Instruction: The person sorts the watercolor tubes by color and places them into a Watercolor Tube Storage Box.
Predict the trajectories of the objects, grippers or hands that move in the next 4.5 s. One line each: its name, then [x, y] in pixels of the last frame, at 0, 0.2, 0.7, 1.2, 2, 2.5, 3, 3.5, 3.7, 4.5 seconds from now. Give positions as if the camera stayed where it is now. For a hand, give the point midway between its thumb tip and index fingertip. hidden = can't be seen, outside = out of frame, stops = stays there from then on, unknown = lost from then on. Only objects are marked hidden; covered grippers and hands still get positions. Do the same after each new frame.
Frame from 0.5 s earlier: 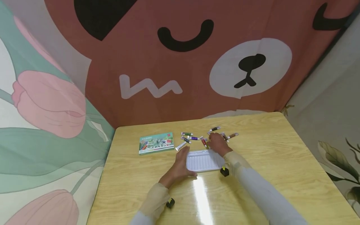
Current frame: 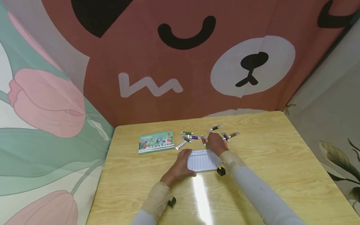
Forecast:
lemon yellow paint tube: [207, 143] [206, 142] [203, 142] [193, 163] stops
right hand: [212, 144] [212, 144] [205, 148] [195, 164] [193, 163] [192, 164] [193, 165] [195, 152] [206, 139] [215, 134]

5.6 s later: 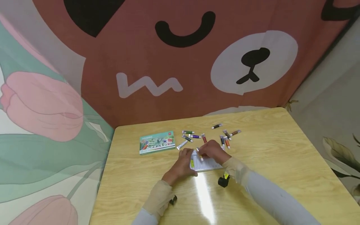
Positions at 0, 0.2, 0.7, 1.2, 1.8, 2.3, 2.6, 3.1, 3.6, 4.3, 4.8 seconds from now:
ochre yellow paint tube: [199, 154] [197, 159] [196, 162] stops
right hand: [201, 153] [198, 158] [198, 164] [195, 161] [196, 161] [197, 162] [198, 163] [198, 163] [198, 163] [196, 162] [198, 159]

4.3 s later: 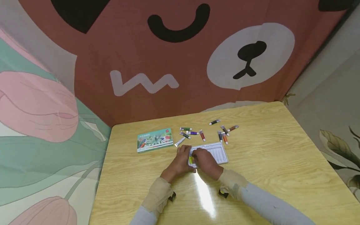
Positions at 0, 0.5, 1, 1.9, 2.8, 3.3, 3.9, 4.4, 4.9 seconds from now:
orange paint tube: [225, 137] [225, 137] [225, 137] [225, 137] [224, 136] [218, 134] [199, 157] [195, 159] [195, 158]
right hand: [195, 159] [196, 156] [223, 135] [226, 136] [227, 138] [217, 140] [198, 158] [197, 159] [195, 157]

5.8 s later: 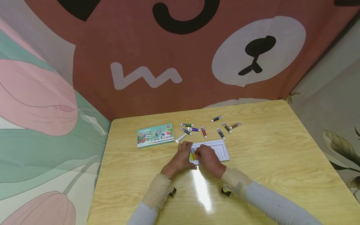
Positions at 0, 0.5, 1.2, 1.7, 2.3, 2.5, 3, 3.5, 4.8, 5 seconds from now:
red paint tube: [204, 132] [204, 132] [204, 132] [203, 131] [203, 130] [203, 131] [203, 136] [201, 153] [200, 156] [200, 156]
right hand: [197, 156] [197, 157] [204, 136] [206, 131] [207, 133] [208, 134] [204, 140] [202, 152] [201, 155] [201, 156]

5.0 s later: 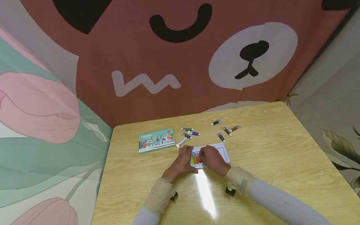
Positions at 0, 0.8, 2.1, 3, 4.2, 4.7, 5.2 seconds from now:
purple paint tube: [195, 133] [195, 133] [195, 133] [193, 133] [193, 135] [200, 141] [207, 157]
right hand: [201, 159] [202, 159] [203, 159] [196, 132] [197, 136] [201, 143] [207, 156]

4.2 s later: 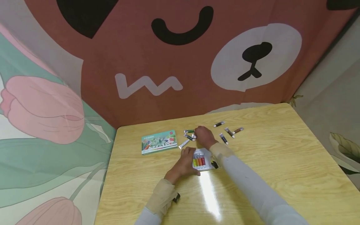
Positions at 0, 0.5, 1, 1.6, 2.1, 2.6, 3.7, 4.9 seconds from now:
purple paint tube: [196, 136] [202, 143] [209, 159] [207, 161] stops
right hand: [199, 137] [204, 145] [209, 158] [209, 160] [208, 158] [208, 159] [208, 159] [221, 140]

